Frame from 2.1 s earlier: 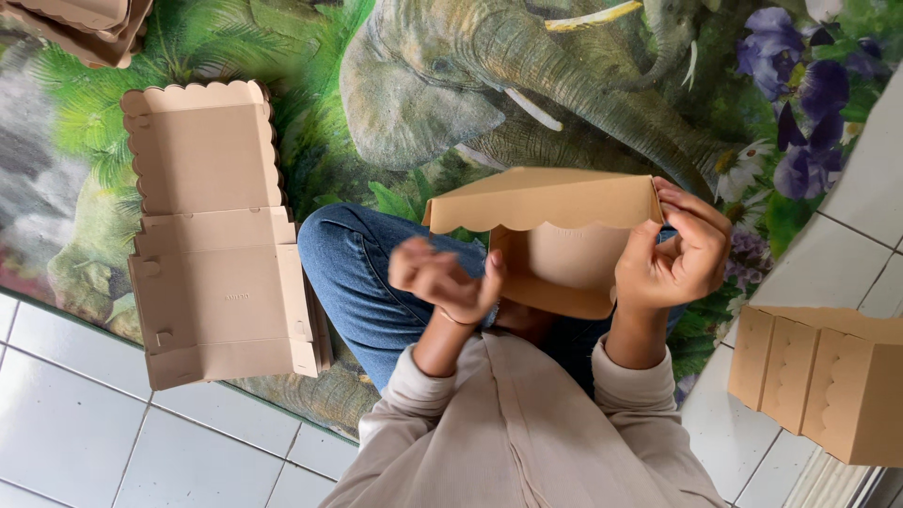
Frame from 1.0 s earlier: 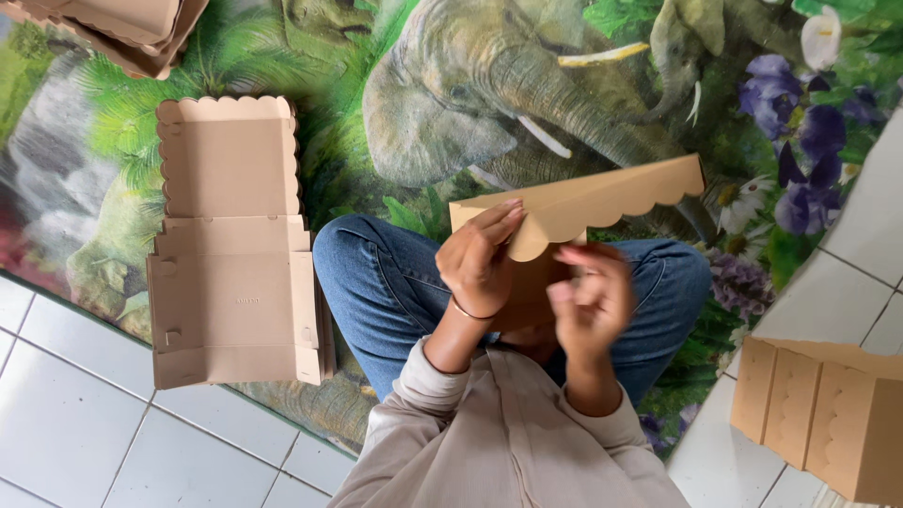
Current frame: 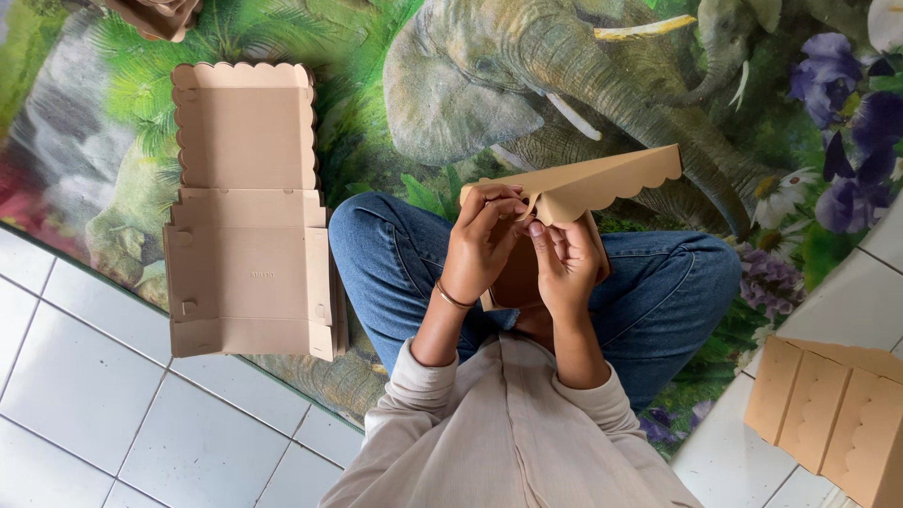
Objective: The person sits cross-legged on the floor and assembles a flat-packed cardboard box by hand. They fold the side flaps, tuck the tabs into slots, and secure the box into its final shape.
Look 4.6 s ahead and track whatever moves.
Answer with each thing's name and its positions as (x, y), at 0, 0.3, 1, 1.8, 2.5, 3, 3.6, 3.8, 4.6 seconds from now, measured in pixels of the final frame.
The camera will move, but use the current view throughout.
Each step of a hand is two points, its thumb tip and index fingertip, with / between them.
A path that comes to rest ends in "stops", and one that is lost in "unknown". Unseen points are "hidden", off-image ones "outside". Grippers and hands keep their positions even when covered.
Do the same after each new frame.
brown cardboard box with scalloped lid: (557, 214) (556, 214) (556, 213) (563, 221) (572, 223) (567, 222) (572, 223) (573, 224) (587, 252)
left hand: (524, 215)/(521, 207) (523, 217)/(522, 212) (522, 220)/(526, 212) (523, 228)/(527, 220) (529, 233)/(534, 227) (532, 232)/(532, 227) (526, 244)/(524, 241) (521, 245)/(518, 248) (516, 240)/(514, 240)
right hand: (534, 224)/(536, 217) (536, 227)/(537, 222) (535, 224)/(547, 220) (540, 240)/(549, 233) (549, 244)/(557, 236) (548, 241)/(562, 229) (544, 244)/(551, 230) (535, 246)/(546, 229) (544, 248)/(553, 235)

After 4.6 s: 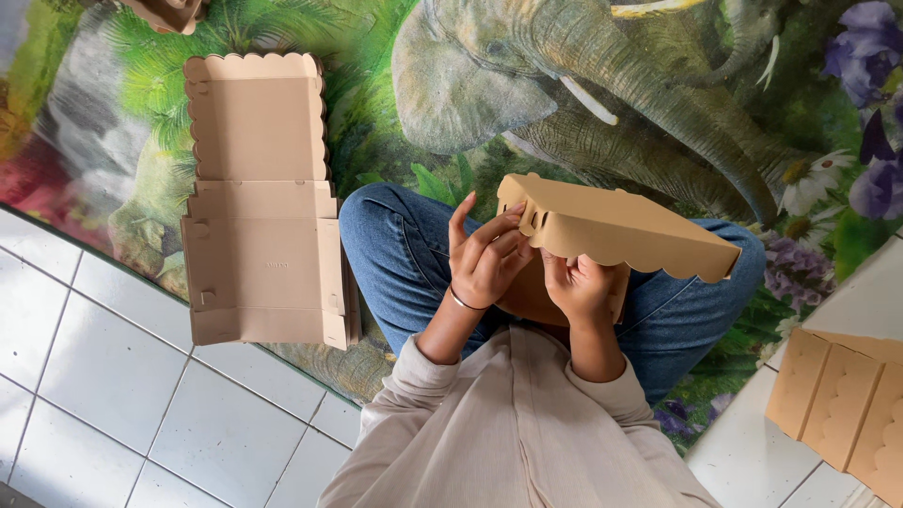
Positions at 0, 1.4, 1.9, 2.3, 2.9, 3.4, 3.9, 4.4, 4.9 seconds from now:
brown cardboard box with scalloped lid: (600, 244) (603, 243) (604, 243) (621, 236) (631, 231) (631, 227) (626, 215) (617, 207) (614, 211)
left hand: (525, 233)/(523, 232) (534, 238)/(536, 178) (526, 230)/(535, 179) (523, 233)/(535, 183) (537, 231)/(538, 185) (517, 202)/(533, 153) (514, 178)/(530, 135) (520, 172)/(521, 119) (498, 161)/(509, 127)
right hand: (557, 239)/(565, 226) (540, 235)/(543, 222) (533, 225)/(536, 216) (534, 227)/(527, 224) (549, 223)/(543, 210) (541, 198)/(551, 176) (542, 168)/(547, 148) (535, 188)/(519, 156) (537, 170)/(528, 144)

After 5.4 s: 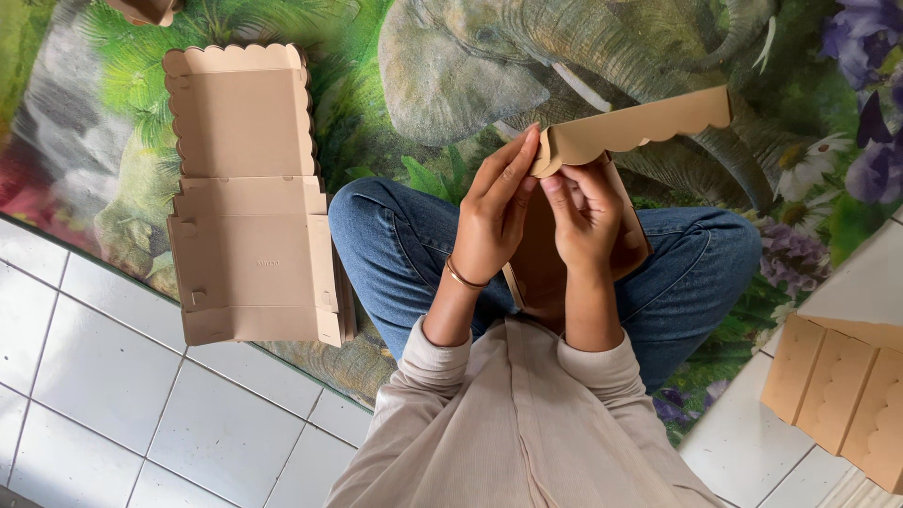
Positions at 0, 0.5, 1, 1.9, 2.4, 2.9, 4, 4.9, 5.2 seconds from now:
brown cardboard box with scalloped lid: (595, 190) (581, 186) (570, 193) (553, 178) (554, 181) (553, 183) (572, 120) (512, 154) (498, 142)
left hand: (530, 176)/(536, 135) (547, 193)/(538, 155) (537, 190)/(538, 169) (545, 182)/(544, 170) (548, 175)/(550, 158) (524, 177)/(529, 160) (539, 229)/(526, 194) (565, 285)/(564, 268) (562, 292)/(563, 279)
right hand: (547, 179)/(549, 164) (564, 180)/(571, 165) (552, 181)/(561, 167) (562, 167)/(558, 159) (560, 167)/(564, 142) (541, 167)/(540, 149) (567, 208)/(552, 196) (580, 268)/(582, 258) (576, 277)/(572, 274)

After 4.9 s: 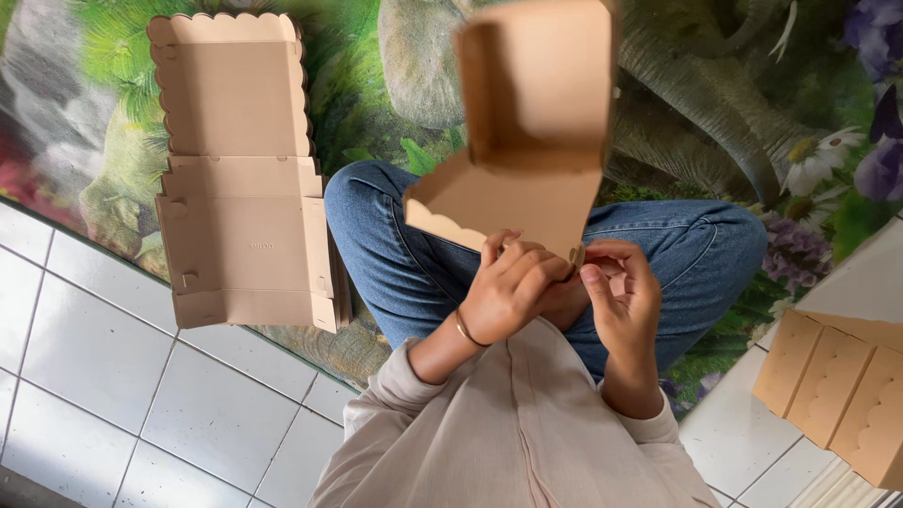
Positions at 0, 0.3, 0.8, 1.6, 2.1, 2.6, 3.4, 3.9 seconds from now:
brown cardboard box with scalloped lid: (522, 141) (506, 127) (562, 158) (582, 157) (550, 164) (548, 161) (547, 155) (563, 152)
left hand: (573, 281)/(572, 264) (568, 287)/(569, 273) (546, 287)/(551, 281) (613, 280)/(614, 275) (624, 272)/(632, 261) (634, 270)/(638, 264) (636, 262)/(640, 253) (630, 260)/(636, 249)
right hand: (588, 263)/(590, 252) (581, 270)/(576, 267) (563, 295)/(561, 291) (626, 284)/(625, 283) (635, 266)/(644, 270) (642, 268)/(650, 269) (639, 263)/(645, 259) (637, 259)/(642, 259)

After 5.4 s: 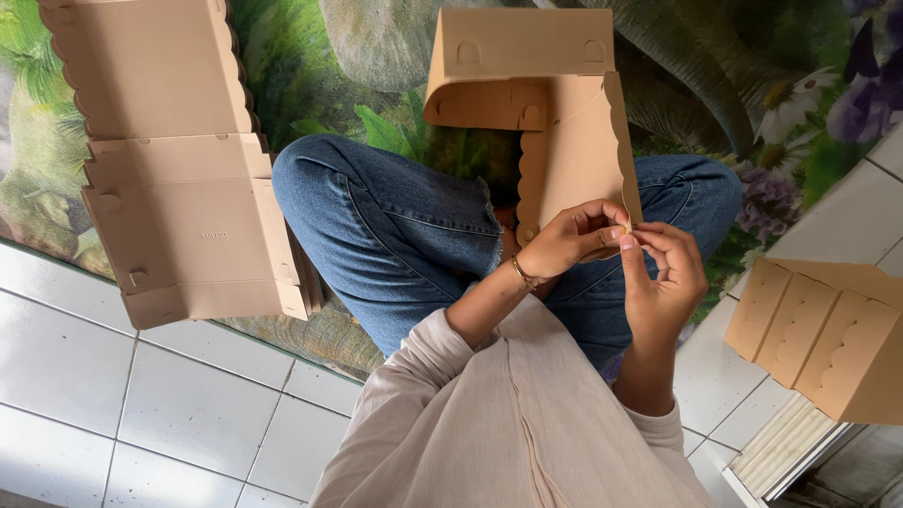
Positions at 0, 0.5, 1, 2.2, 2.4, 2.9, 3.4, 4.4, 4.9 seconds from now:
brown cardboard box with scalloped lid: (550, 110) (551, 104) (554, 102) (621, 114) (618, 136) (597, 257) (578, 188) (556, 36) (543, 67)
left hand: (631, 232)/(634, 221) (631, 235)/(627, 228) (634, 229)/(626, 223) (523, 175)/(529, 173) (573, 215)/(578, 197) (636, 129)/(690, 86) (544, 96)/(543, 25) outside (446, 123)/(476, 66)
right hand: (627, 234)/(634, 234) (633, 237)/(642, 231) (626, 239)/(642, 233) (745, 206)/(758, 204) (820, 186)/(808, 203) (728, 134)/(764, 115) (723, 143)/(741, 109) (662, 11)/outside (621, 128)/(609, 63)

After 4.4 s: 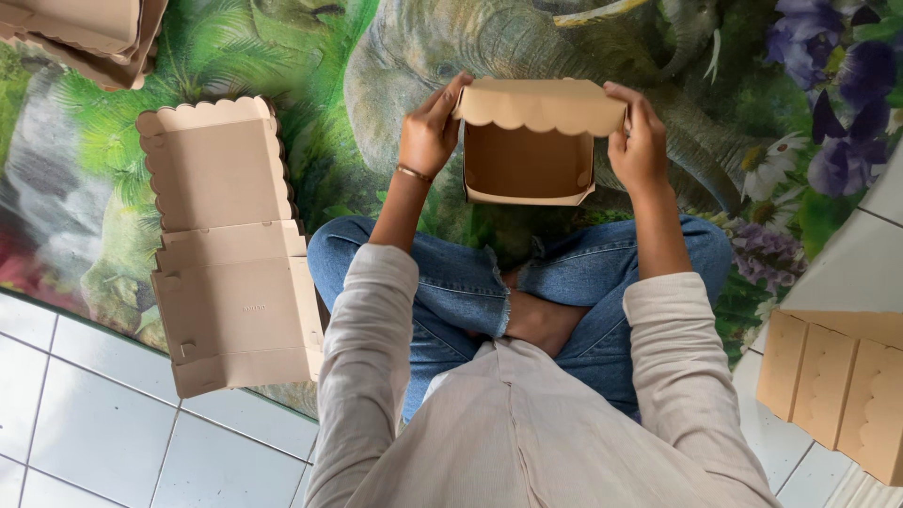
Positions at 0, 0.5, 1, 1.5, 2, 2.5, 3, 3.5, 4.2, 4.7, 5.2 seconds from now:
brown cardboard box with scalloped lid: (533, 138) (530, 158) (529, 163) (531, 152) (534, 149) (534, 147) (567, 167) (577, 161) stops
left hand: (459, 102)/(466, 76) (452, 207)/(475, 161) (483, 189)/(476, 194) (477, 176)/(474, 179) (476, 179)/(470, 179) (453, 177)/(463, 177) (511, 208)/(512, 207) (533, 220)/(512, 208) (535, 191)/(530, 181) (536, 186)/(528, 185) (538, 192)/(528, 193)
right hand: (619, 114)/(610, 88) (604, 203)/(584, 153) (569, 202)/(586, 163) (567, 189)/(580, 187) (572, 188)/(578, 193) (575, 184)/(582, 188) (531, 258)/(536, 249) (537, 223)/(543, 219) (550, 197)/(552, 192) (550, 188)/(563, 182) (548, 197)/(558, 196)

